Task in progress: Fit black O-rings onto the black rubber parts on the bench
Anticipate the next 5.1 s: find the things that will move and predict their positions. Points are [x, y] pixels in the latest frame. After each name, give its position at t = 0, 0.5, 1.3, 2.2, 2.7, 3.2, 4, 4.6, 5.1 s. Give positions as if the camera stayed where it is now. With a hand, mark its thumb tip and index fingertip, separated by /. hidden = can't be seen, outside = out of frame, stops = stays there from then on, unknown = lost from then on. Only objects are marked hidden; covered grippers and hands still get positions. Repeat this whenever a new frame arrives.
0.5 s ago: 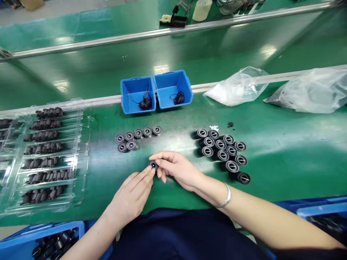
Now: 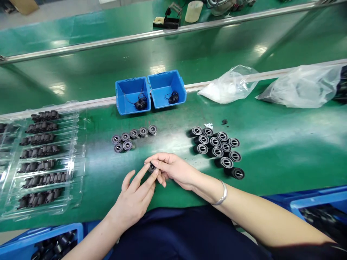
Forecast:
black round rubber part: [152, 167] [151, 167] [136, 142] stops
black round rubber part: [202, 149] [202, 149] [195, 153] [162, 165] [164, 163] [163, 162] [162, 163] [160, 158] [145, 140]
left hand: [152, 191]/[158, 183] [148, 193]/[154, 184] [145, 174]/[152, 172] [144, 177]/[152, 173] [155, 187]/[163, 179] [155, 187]/[163, 176] [157, 185]/[162, 180] [157, 182]/[161, 173] [144, 163]/[151, 160]
right hand: [151, 161]/[147, 163] [150, 161]/[146, 161] [194, 163]/[188, 153] [164, 160]/[171, 166] [166, 161]/[172, 167] [159, 157]/[159, 158] [162, 155]/[156, 158] [163, 154]/[158, 152] [201, 151]/[200, 137]

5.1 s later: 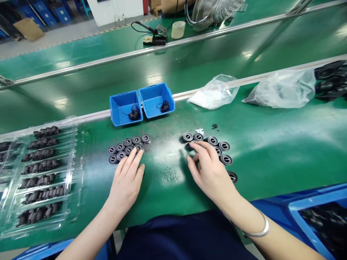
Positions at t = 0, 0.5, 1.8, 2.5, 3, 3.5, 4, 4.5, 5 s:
black round rubber part: [191, 147] [152, 172] [150, 172] [152, 172] [152, 173] [147, 147] stops
black round rubber part: [187, 137] [187, 137] [187, 137] [187, 137] [187, 137] [182, 150] [170, 153] [161, 162] [151, 171]
bunch of black O-rings: hidden [140, 191] hidden hidden hidden hidden [136, 187] [129, 201] [137, 200]
left hand: [137, 171]/[144, 168] [146, 183]/[151, 180] [143, 196]/[151, 187] [150, 197]/[157, 190] [149, 200]/[154, 191] [149, 169]/[149, 169] [139, 181]/[144, 178] [136, 192]/[141, 185] [136, 192]/[145, 186]
right hand: [190, 156]/[188, 143] [157, 186]/[154, 181] [144, 170]/[148, 169] [152, 169]/[146, 168] [150, 166]/[147, 169] [175, 150]/[171, 139] [171, 160]/[165, 150] [142, 188]/[145, 192] [152, 168]/[158, 173]

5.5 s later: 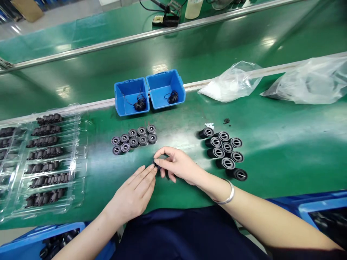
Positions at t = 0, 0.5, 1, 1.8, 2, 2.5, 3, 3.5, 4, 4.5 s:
black round rubber part: [157, 163] [158, 163] [158, 165] [125, 164] [118, 160] stops
black round rubber part: [208, 132] [208, 132] [208, 132] [208, 132] [208, 132] [189, 143] [174, 154] [155, 167] [156, 166] [157, 165]
bunch of black O-rings: hidden hidden hidden hidden hidden [132, 193] [138, 190] [134, 189] [145, 196] hidden
left hand: [149, 188]/[157, 178] [151, 187]/[157, 179] [154, 193]/[159, 185] [127, 185]/[132, 180] [118, 181]/[127, 176] [137, 184]/[143, 183] [144, 180]/[150, 176] [140, 180]/[148, 171] [143, 184]/[154, 178] [151, 191]/[159, 181]
right hand: [154, 160]/[155, 161] [161, 161]/[155, 157] [157, 161]/[151, 162] [164, 163]/[157, 161] [181, 156]/[172, 153] [186, 145]/[186, 140] [147, 186]/[150, 183] [156, 165]/[160, 170] [159, 163]/[162, 168] [158, 163]/[163, 168]

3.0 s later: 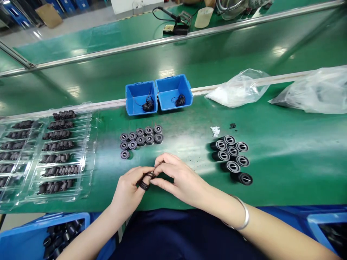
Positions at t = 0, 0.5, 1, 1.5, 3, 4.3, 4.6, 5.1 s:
black round rubber part: [180, 153] [161, 164] [162, 164] [163, 163] [162, 163] [135, 154] stops
black round rubber part: [220, 145] [220, 145] [220, 145] [220, 145] [220, 145] [220, 145] [213, 146] [166, 161]
bunch of black O-rings: [144, 184] [141, 183] [150, 190] hidden hidden hidden [142, 188] [148, 186]
left hand: [151, 175]/[156, 172] [146, 175]/[155, 166] [148, 180]/[159, 174] [156, 187]/[164, 178] [158, 185]/[166, 179] [135, 173]/[143, 168] [143, 179]/[151, 175] [156, 177]/[162, 171]
right hand: [154, 180]/[156, 178] [163, 162]/[166, 167] [165, 161]/[168, 166] [164, 161]/[168, 166] [164, 160]/[157, 158] [190, 161]/[184, 150] [212, 149]/[215, 141] [165, 180]/[166, 178]

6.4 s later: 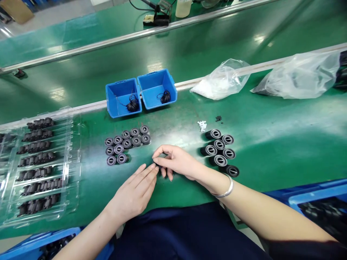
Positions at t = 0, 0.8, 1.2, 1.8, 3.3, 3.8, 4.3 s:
black round rubber part: [157, 164] [155, 165] [154, 165] [152, 165] [128, 154] stops
black round rubber part: [210, 150] [210, 150] [210, 150] [210, 150] [210, 150] [151, 167] [151, 166]
left hand: [150, 187]/[158, 177] [152, 188]/[159, 182] [151, 189]/[157, 182] [149, 191]/[155, 183] [146, 183]/[151, 176] [141, 186]/[149, 179] [142, 190]/[152, 179]
right hand: [152, 161]/[154, 161] [156, 162]/[148, 161] [156, 162]/[148, 160] [149, 160]/[147, 162] [153, 181]/[155, 183] [153, 164]/[157, 169] [146, 163]/[149, 164]

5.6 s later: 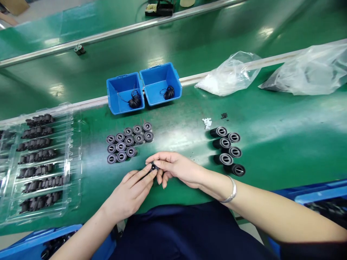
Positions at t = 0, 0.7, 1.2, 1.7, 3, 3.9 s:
black round rubber part: [153, 166] [153, 171] [144, 151] [140, 148] stops
black round rubber part: [221, 131] [221, 131] [221, 131] [210, 136] [170, 152] [170, 155]
left hand: [145, 190]/[155, 183] [149, 194]/[157, 187] [145, 173]/[148, 167] [145, 182]/[155, 177] [159, 175]/[168, 170] [163, 180]/[170, 171]
right hand: [152, 163]/[147, 163] [150, 165]/[147, 160] [171, 162]/[164, 158] [207, 137]/[209, 132] [174, 150]/[178, 155] [165, 152]/[165, 153]

